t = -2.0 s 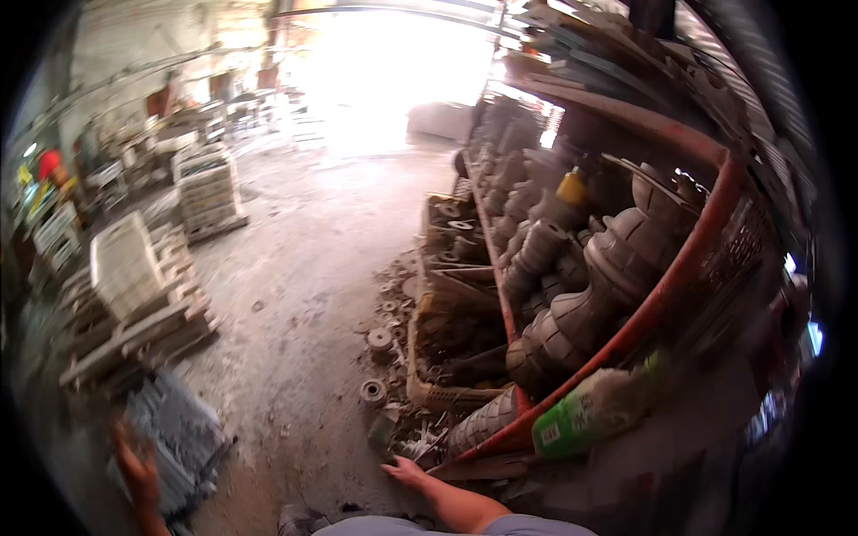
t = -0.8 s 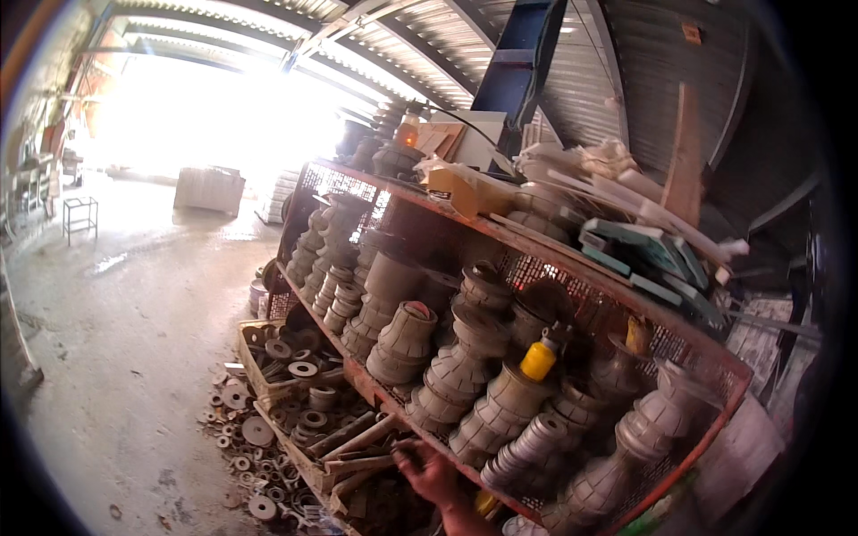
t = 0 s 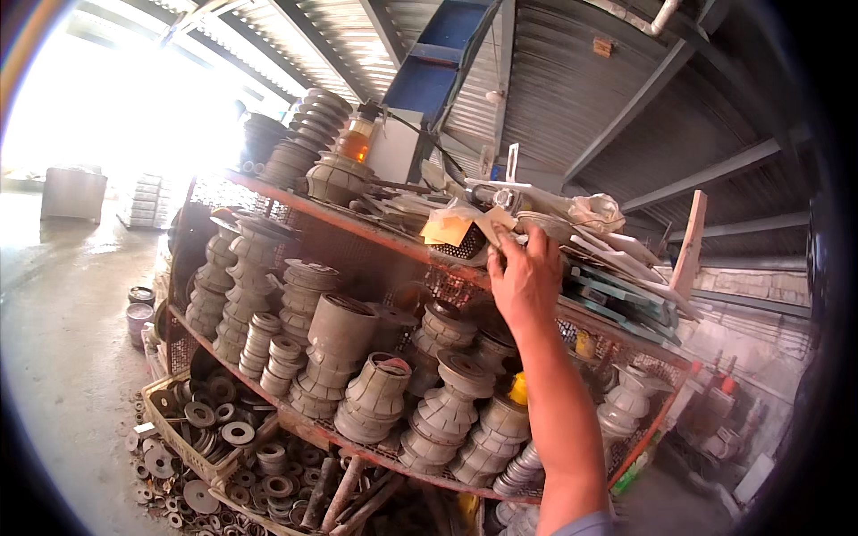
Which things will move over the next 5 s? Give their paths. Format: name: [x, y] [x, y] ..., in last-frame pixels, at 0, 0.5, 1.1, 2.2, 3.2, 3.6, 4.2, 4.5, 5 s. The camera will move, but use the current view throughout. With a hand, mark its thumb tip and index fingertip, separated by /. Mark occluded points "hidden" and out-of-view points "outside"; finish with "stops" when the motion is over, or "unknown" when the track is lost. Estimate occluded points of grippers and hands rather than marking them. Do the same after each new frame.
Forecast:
right hand: [493, 256]/[498, 230] [487, 256]/[495, 245] [481, 251]/[490, 243] [494, 251]/[497, 231] [477, 258]/[481, 243] [481, 241]/[488, 229] unknown

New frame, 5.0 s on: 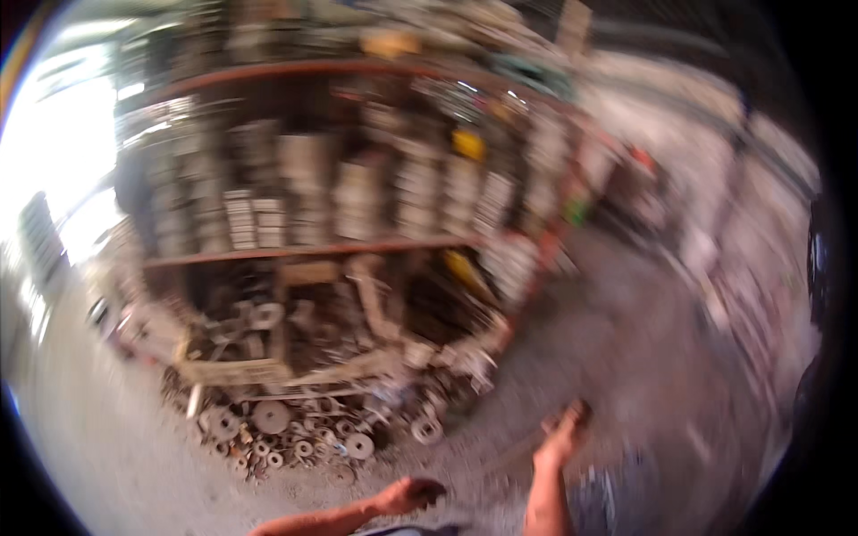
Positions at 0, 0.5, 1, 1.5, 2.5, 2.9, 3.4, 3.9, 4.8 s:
thin metal rod: [511, 424] [603, 411] [630, 374] hidden hidden [654, 251] [619, 220] [590, 198] hidden
left hand: [438, 494]/[448, 487] [552, 457]/[551, 459] [604, 374]/[598, 379] [547, 317]/[537, 317] [610, 258]/[608, 259] [596, 272]/[594, 275] [603, 213]/[600, 215] [585, 231]/[585, 234] [536, 184]/[535, 188]
right hand: [578, 405]/[572, 405] [582, 430]/[581, 424] [624, 399]/[622, 399] [616, 386]/[614, 388] [648, 304]/[648, 305] [657, 254]/[656, 256] [633, 249]/[633, 251] [597, 201]/[598, 203] [536, 157]/[536, 158]

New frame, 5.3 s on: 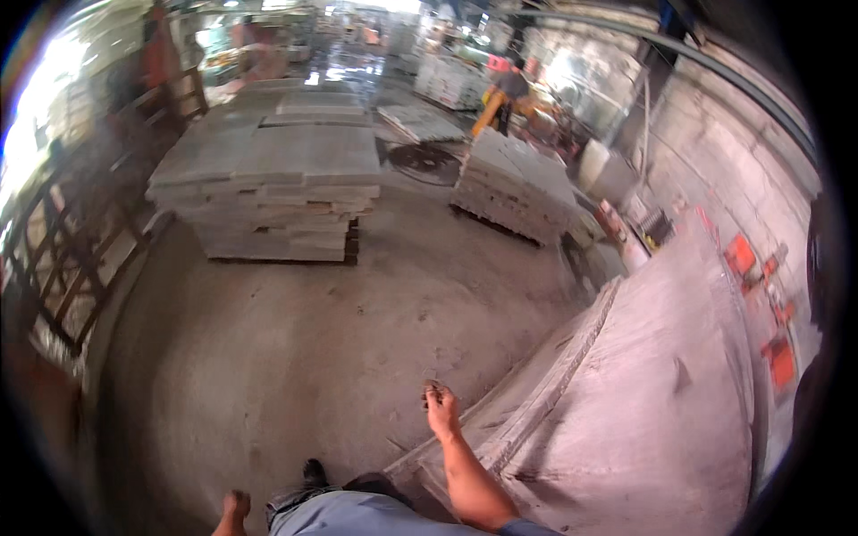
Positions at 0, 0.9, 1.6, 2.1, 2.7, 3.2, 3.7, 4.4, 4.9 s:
thin metal rod: hidden hidden hidden hidden [401, 102] [378, 63] [367, 56] stops
left hand: [250, 498]/[245, 499] [398, 170]/[398, 164] [388, 171]/[382, 173] [369, 160]/[366, 165] [351, 109]/[347, 112] [328, 103]/[325, 105] [331, 81]/[327, 84] [340, 59]/[338, 61] [335, 64]/[332, 67]
right hand: [427, 389]/[424, 386] [487, 248]/[488, 251] [464, 213]/[466, 218] [443, 128]/[446, 132] [410, 100]/[412, 103] [384, 63]/[384, 63] [375, 56]/[374, 57] [377, 52]/[377, 52] [370, 53]/[371, 54]

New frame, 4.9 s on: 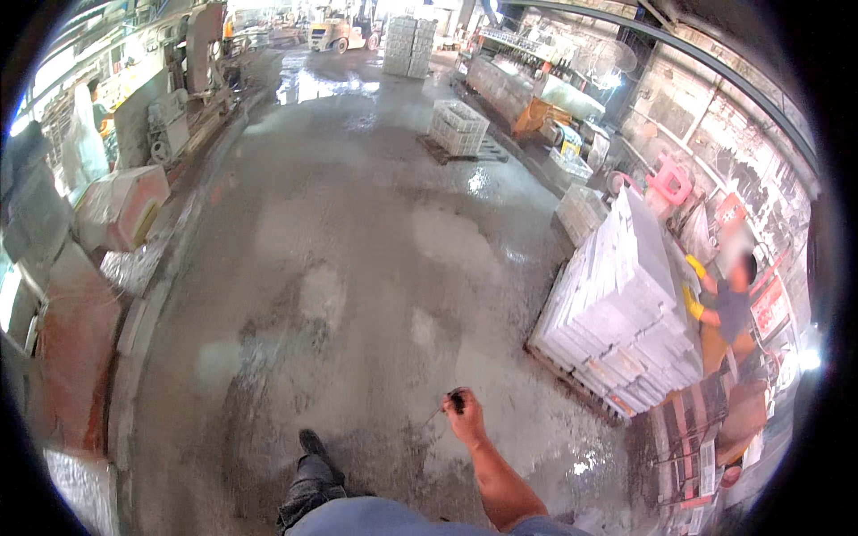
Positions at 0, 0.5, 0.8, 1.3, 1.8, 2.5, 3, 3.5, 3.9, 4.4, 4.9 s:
thin metal rod: [432, 417] [425, 266] [422, 217] [419, 171] hidden hidden hidden [435, 91] [443, 85] [452, 79] [444, 84]
left hand: [266, 522]/[256, 515] [265, 251]/[262, 253] [298, 205]/[297, 209] [314, 175]/[310, 181] [353, 101]/[352, 103] [363, 89]/[361, 92] [378, 82]/[376, 84] [389, 78]/[386, 81] [418, 67]/[416, 70] [408, 71]/[405, 73] [434, 58]/[433, 59]
right hand: [446, 399]/[449, 399] [434, 365]/[442, 376] [421, 322]/[427, 326] [421, 180]/[426, 184] [413, 166]/[416, 170] [411, 108]/[413, 112] [419, 103]/[419, 106] [434, 90]/[434, 93] [437, 98]/[435, 98] [451, 78]/[451, 80] [448, 84]/[448, 85]

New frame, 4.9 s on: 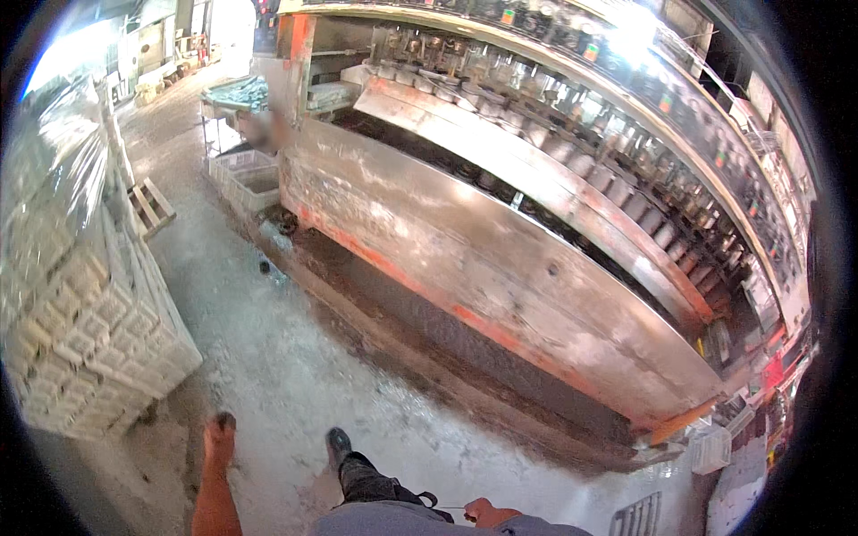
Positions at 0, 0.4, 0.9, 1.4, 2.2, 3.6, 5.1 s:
thin metal rod: [445, 508] [344, 402] [248, 246] [201, 186] [166, 133] hidden [169, 74]
left hand: [230, 417]/[227, 417] [215, 449]/[212, 456] [191, 255]/[190, 259] [144, 229]/[142, 235] [168, 131]/[169, 132] [135, 124]/[134, 128] [167, 74]/[166, 77]
right hand: [463, 501]/[465, 502] [322, 320]/[330, 322] [259, 248]/[260, 257] [201, 162]/[204, 165] [178, 129]/[180, 134] [185, 94]/[188, 98] [188, 82]/[189, 84]

